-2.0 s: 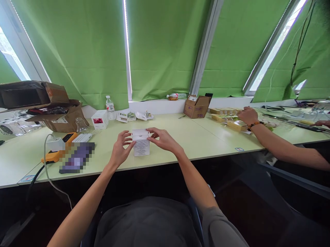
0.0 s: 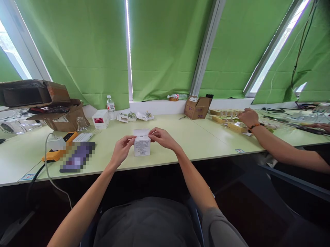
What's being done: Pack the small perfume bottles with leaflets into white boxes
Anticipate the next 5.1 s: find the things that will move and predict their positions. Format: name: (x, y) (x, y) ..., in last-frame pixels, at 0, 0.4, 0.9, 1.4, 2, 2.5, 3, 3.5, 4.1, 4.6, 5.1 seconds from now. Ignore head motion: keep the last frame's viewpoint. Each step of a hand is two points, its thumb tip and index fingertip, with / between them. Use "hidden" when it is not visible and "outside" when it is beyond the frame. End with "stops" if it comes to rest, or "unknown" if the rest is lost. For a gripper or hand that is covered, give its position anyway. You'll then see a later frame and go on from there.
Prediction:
right hand: (150, 137)/(150, 137) (149, 136)/(148, 136) (148, 137)/(146, 142) (147, 138)/(145, 142) (145, 137)/(145, 143) (147, 137)/(145, 139) (149, 136)/(144, 137) (147, 138)/(144, 138) (146, 139)/(141, 136) (145, 144)/(141, 137) (145, 146)/(141, 136)

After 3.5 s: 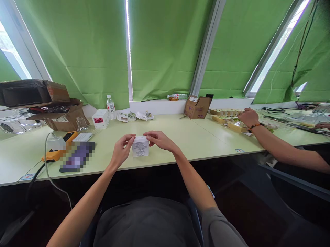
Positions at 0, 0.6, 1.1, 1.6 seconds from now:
left hand: (134, 139)/(136, 139) (137, 142)/(140, 139) stops
right hand: (147, 138)/(143, 138) (146, 139)/(141, 136) (145, 144)/(141, 137) (145, 146)/(140, 136)

